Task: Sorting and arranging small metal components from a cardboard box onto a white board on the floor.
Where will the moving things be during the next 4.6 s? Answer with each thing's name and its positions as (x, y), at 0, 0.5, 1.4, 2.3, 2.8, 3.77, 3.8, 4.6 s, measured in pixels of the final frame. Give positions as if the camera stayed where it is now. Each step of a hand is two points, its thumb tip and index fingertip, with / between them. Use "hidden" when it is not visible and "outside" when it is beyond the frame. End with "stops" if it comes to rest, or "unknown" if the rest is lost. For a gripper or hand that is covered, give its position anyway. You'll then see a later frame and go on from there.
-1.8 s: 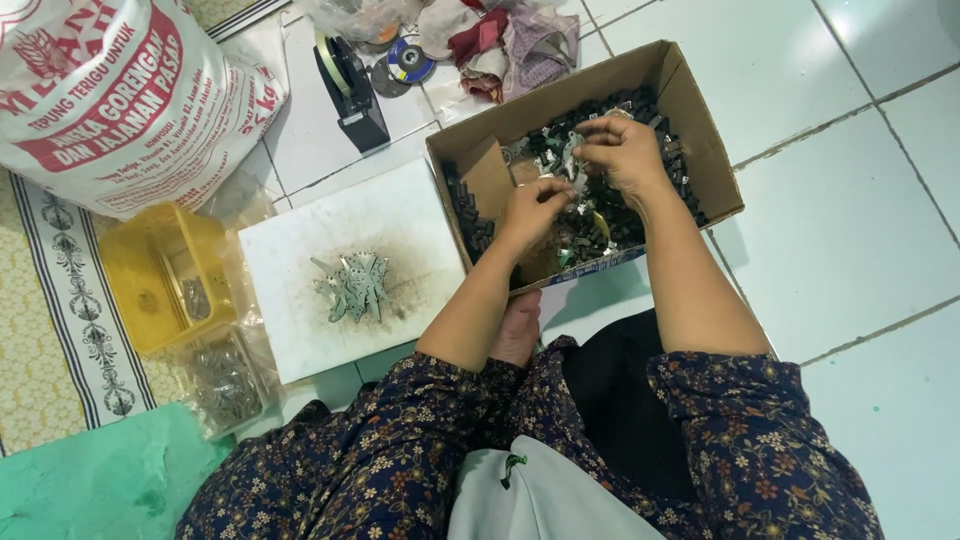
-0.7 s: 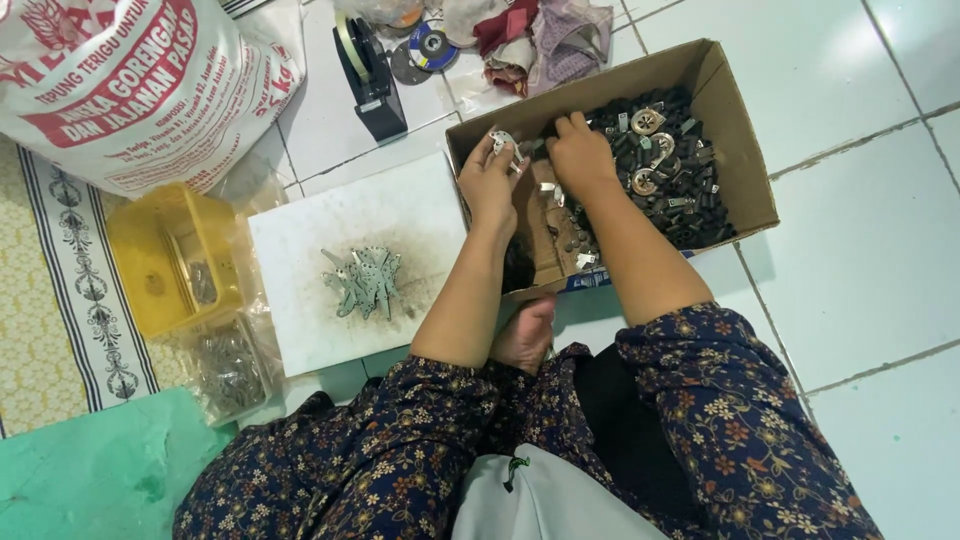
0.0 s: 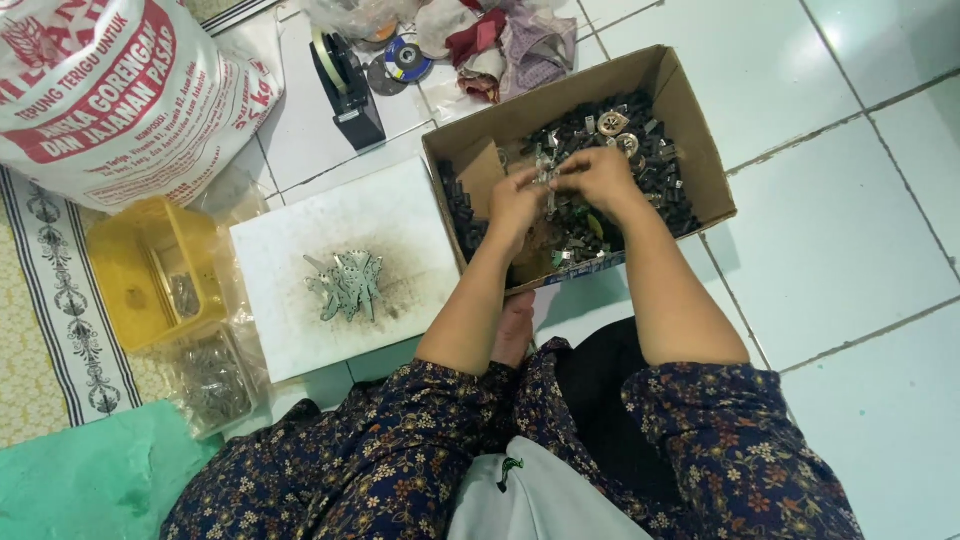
bunch of flat silver metal plates: (546, 179) (549, 191) (520, 178) (525, 177) (456, 200) (327, 274) (328, 274) (339, 282)
left hand: (549, 191)/(539, 171) (561, 198)/(547, 181) (531, 181)/(511, 165) (535, 184)/(519, 165) (462, 212)/(443, 189) (300, 289)/(268, 262) (300, 290)/(272, 263) (421, 229)/(414, 207)
right hand: (556, 183)/(561, 172) (625, 158)/(653, 126) (567, 192)/(555, 191) (560, 175)/(566, 165) (471, 209)/(480, 196) (365, 265)/(363, 248) (366, 266)/(364, 249) (447, 231)/(439, 217)

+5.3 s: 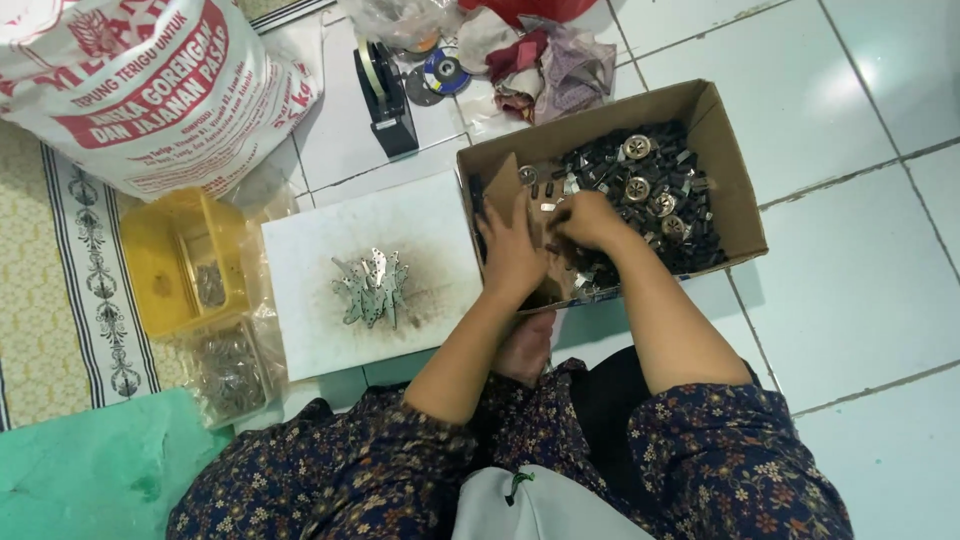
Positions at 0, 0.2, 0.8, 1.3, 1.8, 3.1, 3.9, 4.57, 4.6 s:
bunch of flat silver metal plates: hidden hidden hidden hidden hidden hidden (608, 192) (556, 197) (556, 196)
brown cardboard divider flap: (504, 191) (499, 183) (494, 179) (497, 181) (499, 179) (500, 182) (526, 181) stops
left hand: (537, 253)/(524, 191) (525, 245)/(510, 180) (510, 244)/(498, 180) (511, 248)/(503, 184) (511, 248)/(502, 185) (513, 249)/(502, 189) (611, 194)/(607, 182) (566, 199)/(558, 176) (566, 199)/(557, 176)
right hand: (560, 230)/(554, 224) (548, 293)/(538, 285) (516, 240)/(504, 202) (520, 261)/(520, 260) (562, 220)/(562, 204) (521, 229)/(529, 212) (613, 201)/(617, 193) (592, 227)/(598, 222) (592, 228)/(599, 222)

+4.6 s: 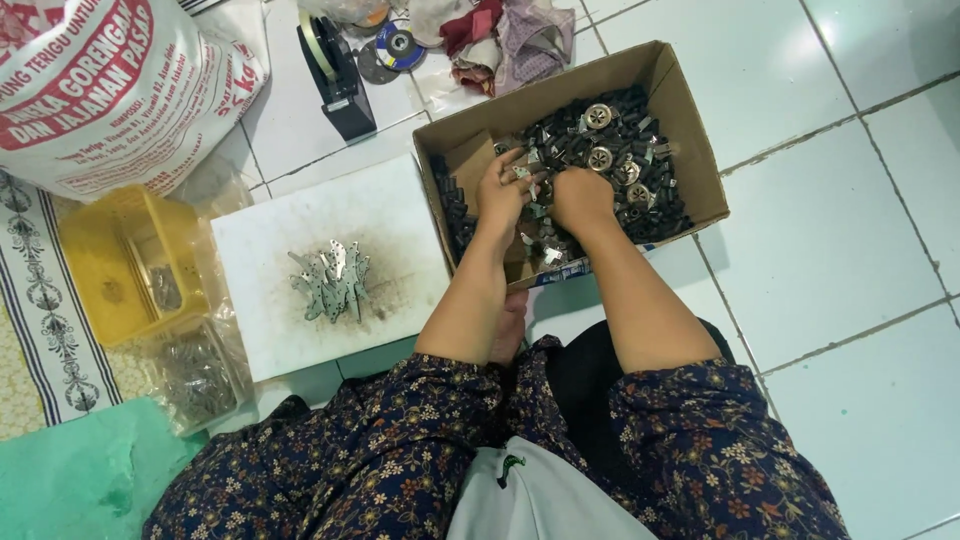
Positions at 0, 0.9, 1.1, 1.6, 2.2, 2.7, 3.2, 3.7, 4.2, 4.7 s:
bunch of flat silver metal plates: (519, 174) (513, 162) (505, 161) (514, 162) (491, 151) (495, 154) (495, 151) (495, 153) (529, 155) (536, 163)
left hand: (529, 177)/(518, 152) (515, 165)/(509, 142) (509, 164)/(502, 143) (521, 164)/(519, 141) (497, 157)/(479, 136) (500, 160)/(484, 137) (501, 158)/(485, 135) (500, 159)/(482, 138) (535, 163)/(526, 138) (540, 173)/(535, 143)
right hand: (560, 204)/(567, 198) (557, 191)/(553, 178) (562, 197)/(559, 187) (565, 151)/(570, 141) (555, 182)/(543, 161) (609, 154)/(610, 136) (601, 192)/(606, 135) (588, 218)/(582, 194) (627, 163)/(620, 145) (595, 174)/(593, 164)

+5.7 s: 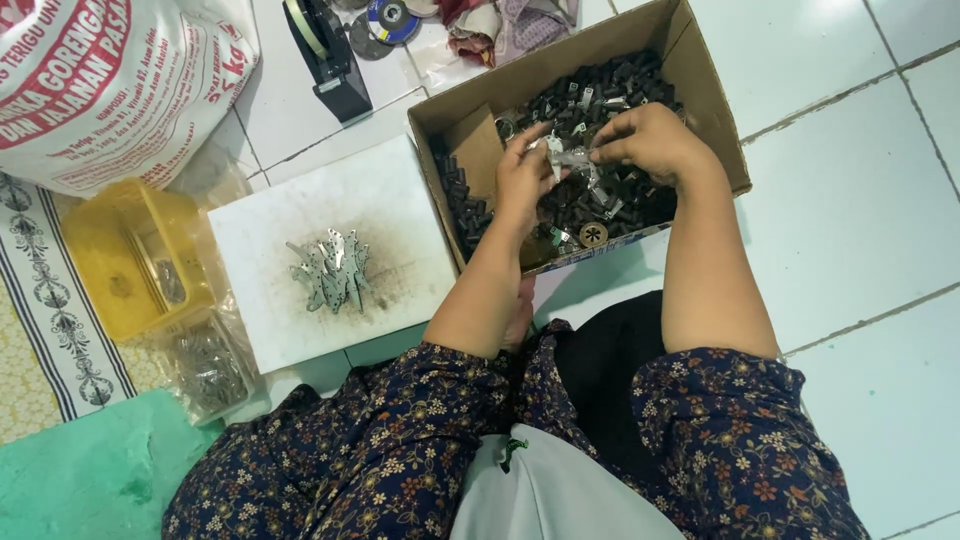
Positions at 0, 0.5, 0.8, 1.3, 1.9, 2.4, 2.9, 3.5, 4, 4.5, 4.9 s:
bunch of flat silver metal plates: (558, 153) (567, 150) (565, 150) (492, 168) (341, 241) (331, 239) (328, 255) (328, 255) (328, 255) (328, 255) hidden
left hand: (542, 147)/(545, 126) (567, 162)/(558, 135) (554, 165)/(546, 132) (491, 183)/(472, 154) (319, 274)/(303, 245) (293, 277)/(266, 245) (393, 220)/(384, 196) (562, 187)/(571, 172) (560, 186)/(557, 172) (558, 180)/(563, 163) (554, 165)/(560, 143)
right hand: (597, 161)/(600, 147) (612, 137)/(609, 125) (603, 145)/(599, 137) (501, 164)/(503, 139) (346, 240)/(356, 225) (365, 235)/(347, 207) (412, 220)/(403, 196) (636, 149)/(636, 129) (594, 160)/(605, 155) (591, 164)/(591, 156) (583, 178)/(586, 161)

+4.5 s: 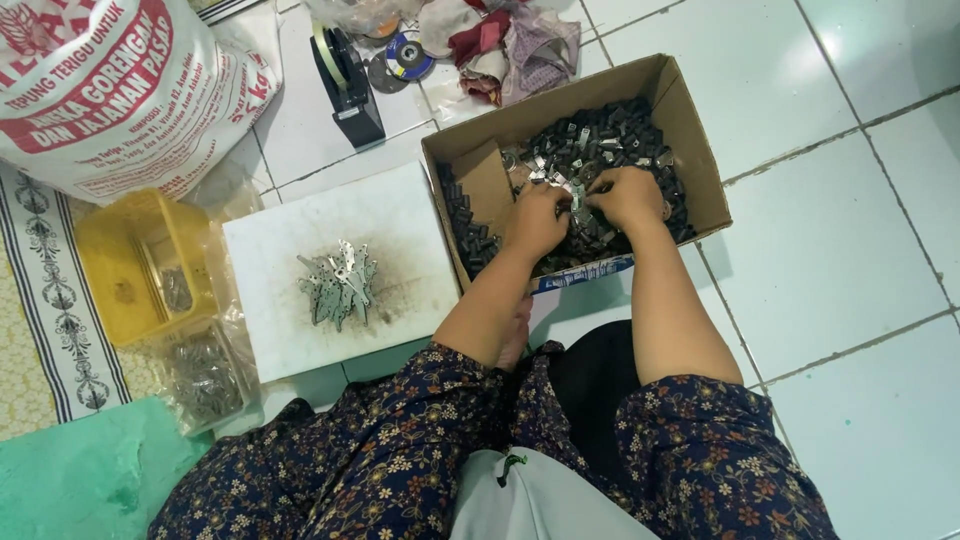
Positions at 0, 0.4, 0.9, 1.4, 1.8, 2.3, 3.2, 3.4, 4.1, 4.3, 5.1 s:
few small silver metal plates: (578, 197) (572, 193) (566, 189) (547, 183) (544, 189) (544, 185) (551, 181) (550, 180) (551, 179) (550, 180) hidden
left hand: (562, 215)/(567, 200) (560, 201)/(566, 181) (563, 177)/(566, 183) (543, 180)/(541, 164) (539, 181)/(539, 168) (548, 183)/(551, 170) (558, 185)/(564, 172) (555, 183)/(560, 170) (556, 186)/(560, 169) (556, 185)/(561, 168) (568, 217)/(565, 178)
right hand: (594, 203)/(594, 195) (585, 215)/(588, 199) (577, 197)/(576, 181) (608, 221)/(616, 182) (631, 214)/(628, 199) (611, 202)/(611, 187) (584, 249)/(605, 185) (607, 214)/(621, 178) (632, 213)/(661, 202) (593, 242)/(615, 225) (642, 189)/(638, 174)

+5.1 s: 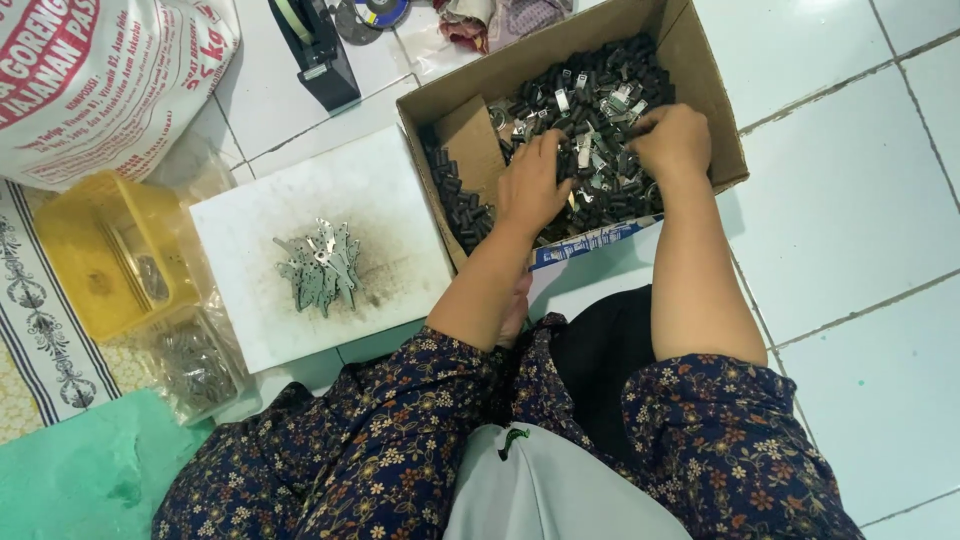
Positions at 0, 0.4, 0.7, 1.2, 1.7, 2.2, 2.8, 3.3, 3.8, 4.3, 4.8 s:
few small silver metal plates: hidden hidden hidden hidden hidden hidden (538, 140) (548, 139) (513, 140) hidden hidden
left hand: (564, 181)/(558, 138) (548, 172)/(552, 136) (571, 197)/(564, 142) (547, 170)/(554, 136) (549, 154)/(556, 130) (574, 137)/(576, 99) (552, 145)/(543, 132) (537, 112)/(544, 116) (505, 133)/(509, 119) (569, 172)/(554, 144) (559, 189)/(555, 179)
right hand: (642, 145)/(639, 128) (660, 134)/(651, 100) (632, 160)/(634, 95) (597, 200)/(598, 176) (642, 126)/(644, 92) (597, 162)/(596, 115) (629, 102)/(623, 84) (596, 106)/(596, 100) (574, 151)/(582, 98) (609, 195)/(605, 177) (641, 157)/(638, 135)

